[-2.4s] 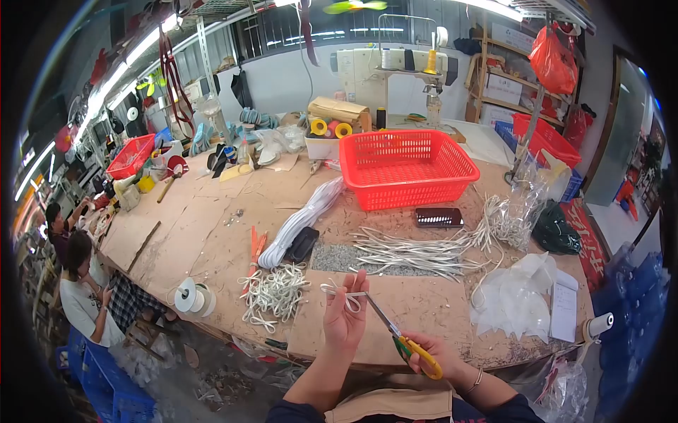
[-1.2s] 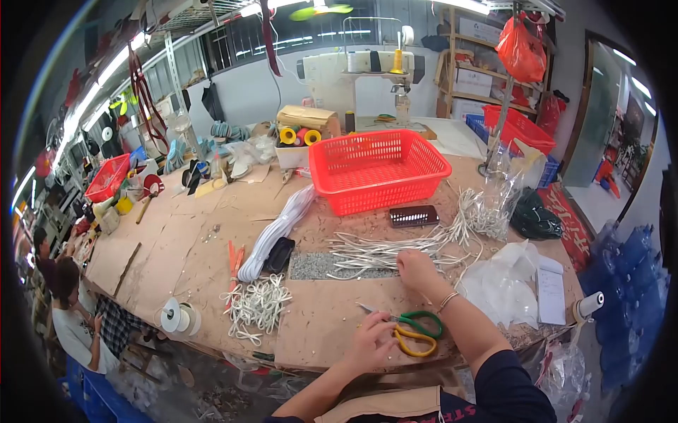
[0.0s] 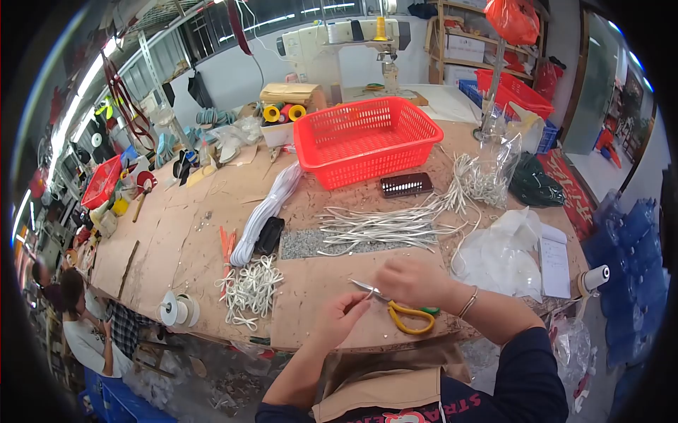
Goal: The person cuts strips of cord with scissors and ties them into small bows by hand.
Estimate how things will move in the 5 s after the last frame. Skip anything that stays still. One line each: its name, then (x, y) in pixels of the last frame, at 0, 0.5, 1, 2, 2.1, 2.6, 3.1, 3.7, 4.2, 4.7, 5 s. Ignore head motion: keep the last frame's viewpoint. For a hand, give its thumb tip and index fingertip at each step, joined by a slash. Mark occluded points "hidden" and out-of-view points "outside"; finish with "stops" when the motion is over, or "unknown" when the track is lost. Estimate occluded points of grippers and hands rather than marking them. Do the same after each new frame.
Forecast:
white cord strip for a bow: (370, 294) (367, 271) (365, 275) (380, 290) (373, 284) (369, 279) (363, 280) (366, 280) (367, 283) (365, 289) (374, 288)
left hand: (366, 305)/(372, 301) (359, 271)/(365, 269) (367, 283)/(370, 276) (377, 294)/(379, 291) (376, 295)/(379, 292) (364, 284)/(366, 279) (357, 285)/(361, 278) (363, 290)/(360, 280) (363, 291)/(362, 281) (365, 289)/(365, 283) (369, 292)/(372, 287)
right hand: (392, 292)/(384, 285) (370, 279)/(374, 281) (373, 281)/(373, 278) (375, 280)/(374, 274) (372, 274)/(372, 269) (375, 284)/(373, 280) (374, 294)/(367, 290) (367, 287)/(372, 286) (368, 292)/(372, 285) (372, 286)/(372, 281) (375, 281)/(377, 281)

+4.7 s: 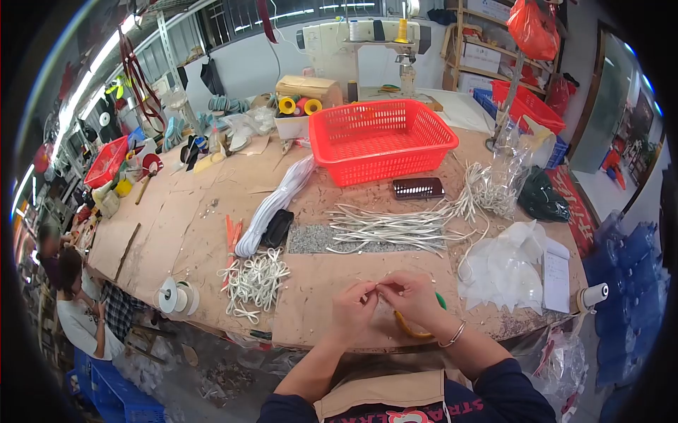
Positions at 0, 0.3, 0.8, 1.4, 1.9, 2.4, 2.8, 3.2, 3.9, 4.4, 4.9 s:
white cord strip for a bow: (376, 290) (384, 288) (381, 286) (386, 291) (388, 284) (396, 285) (401, 290) (400, 289) (389, 295) (410, 351) (409, 330)
left hand: (376, 290)/(376, 283) (379, 292)/(382, 288) (385, 293)/(375, 269) (391, 305)/(394, 283) (383, 293)/(378, 273) (384, 287)/(382, 284) (386, 292)/(383, 284) (396, 297)/(396, 292) (391, 304)/(392, 304) (403, 347)/(408, 342) (403, 329)/(408, 322)
right hand: (383, 286)/(383, 281) (386, 282)/(388, 282) (391, 279)/(392, 280) (397, 279)/(398, 281) (389, 291)/(394, 279) (393, 293)/(392, 292) (399, 296)/(398, 297) (406, 285)/(401, 288) (396, 296)/(393, 298) (411, 352)/(412, 350) (404, 341)/(401, 342)

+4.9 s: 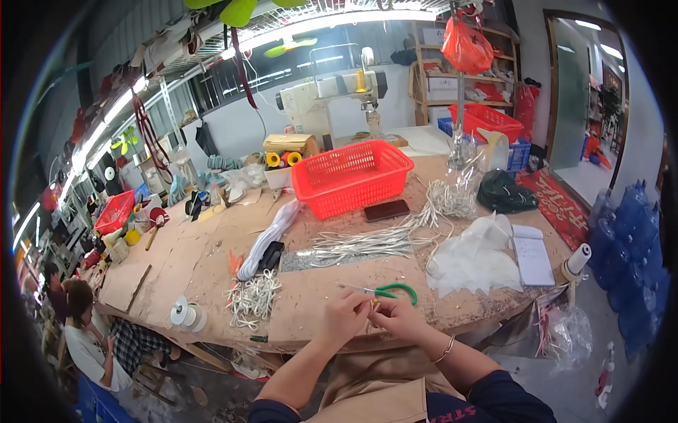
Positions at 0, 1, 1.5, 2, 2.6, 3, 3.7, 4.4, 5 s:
scissors with green and yellow handles: (379, 295) (379, 295) (379, 295) (379, 295) (379, 295) (379, 295) (372, 293) (359, 304) (356, 310)
white cord strip for a bow: (373, 304) (367, 276) (354, 268) (349, 273) (353, 276) (354, 276) (336, 283) (321, 288) (312, 286)
left hand: (368, 303)/(371, 297) (364, 278)/(358, 281) (351, 271)/(354, 269) (347, 273)/(349, 271) (346, 279)/(350, 277) (348, 280)/(352, 278) (333, 281)/(333, 278) (320, 284)/(319, 277) (304, 279)/(303, 276)
right hand: (370, 313)/(370, 317) (368, 275)/(370, 275) (361, 269)/(360, 275) (357, 277)/(356, 279) (364, 268)/(360, 268) (357, 278)/(354, 277) (390, 305)/(390, 288) (365, 321)/(356, 298) (362, 331)/(355, 306)

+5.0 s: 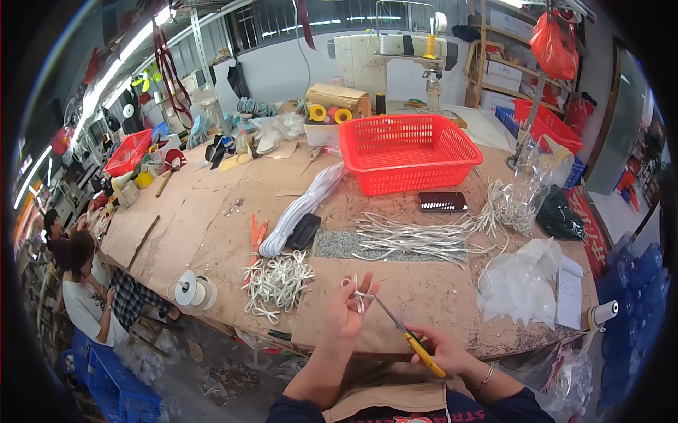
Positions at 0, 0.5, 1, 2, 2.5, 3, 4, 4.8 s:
scissors with green and yellow handles: (408, 334) (407, 338) (411, 331) (427, 314) stops
white cord strip for a bow: (359, 294) (357, 295) (326, 280) hidden hidden hidden hidden hidden
white cord strip for a bow: hidden hidden hidden (411, 292) (384, 288) (399, 291) (410, 286) (404, 299)
left hand: (350, 284)/(349, 279) (349, 284)/(345, 280) (319, 268)/(313, 263) (400, 279)/(406, 276) (364, 278)/(355, 267) (390, 296)/(395, 290) (407, 294)/(408, 287) (395, 294)/(398, 291)
right hand: (410, 358)/(407, 327) (407, 363)/(404, 327) (416, 345)/(412, 319) (411, 286)/(409, 290) (420, 296)/(419, 291) (423, 293)/(420, 287) (416, 288)/(417, 286) (434, 289)/(431, 284)

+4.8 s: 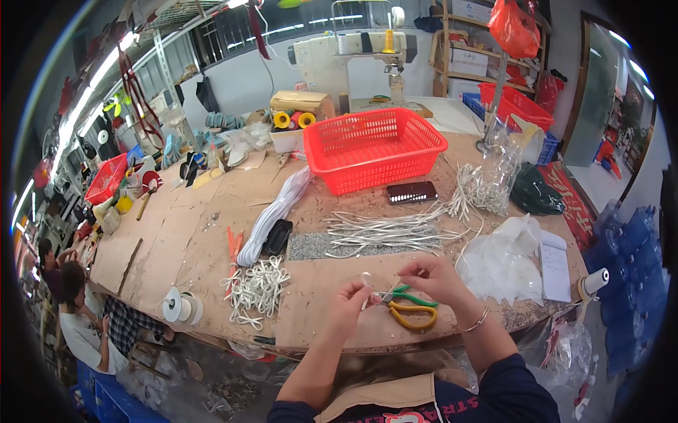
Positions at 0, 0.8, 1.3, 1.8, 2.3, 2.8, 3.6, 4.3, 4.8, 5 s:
white cord strip for a bow: (376, 292) (382, 287) (366, 284) (360, 286) (395, 293) (386, 289) (383, 292) (390, 302) (387, 309) (386, 299)
left hand: (367, 287)/(370, 284) (379, 293)/(383, 291) (366, 285)/(371, 283) (355, 281)/(361, 278) (388, 302)/(392, 302) (381, 293)/(384, 288) (380, 301)/(380, 295) (388, 307)/(388, 301) (382, 304)/(384, 293) (389, 305)/(384, 288)
right hand: (404, 279)/(401, 274) (391, 287)/(392, 279) (373, 296)/(371, 298) (384, 302)/(383, 306) (393, 281)/(393, 278) (392, 296)/(391, 290) (385, 302)/(389, 303) (389, 295)/(390, 293) (393, 294)/(394, 290) (394, 292)/(395, 288)

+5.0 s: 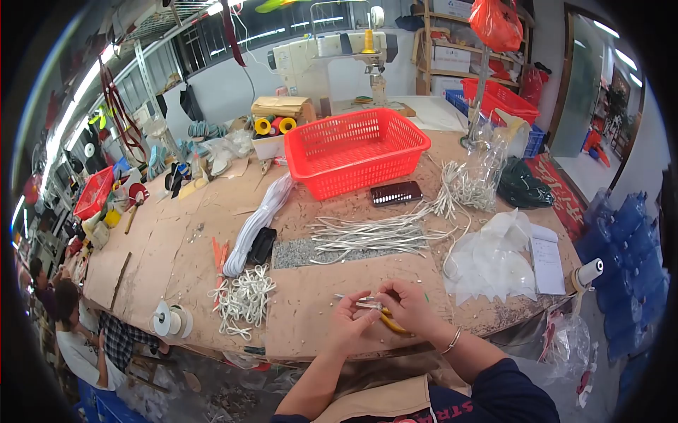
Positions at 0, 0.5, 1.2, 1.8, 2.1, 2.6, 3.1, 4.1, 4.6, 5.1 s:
left hand: (376, 310)/(370, 294) (374, 310)/(361, 293) (365, 302)/(364, 300) (366, 302)/(364, 300) (365, 300)/(365, 297) (379, 306)/(375, 296) (368, 299)/(371, 296) (374, 302)/(378, 300) (376, 305)/(377, 299) (383, 300)/(385, 297)
right hand: (380, 298)/(381, 293) (372, 308)/(368, 306) (377, 300)/(378, 299) (380, 299)/(379, 302) (381, 297)/(379, 298) (385, 292)/(383, 295) (378, 298)/(374, 299) (382, 299)/(383, 300) (387, 289)/(384, 289) (387, 296)/(383, 296)

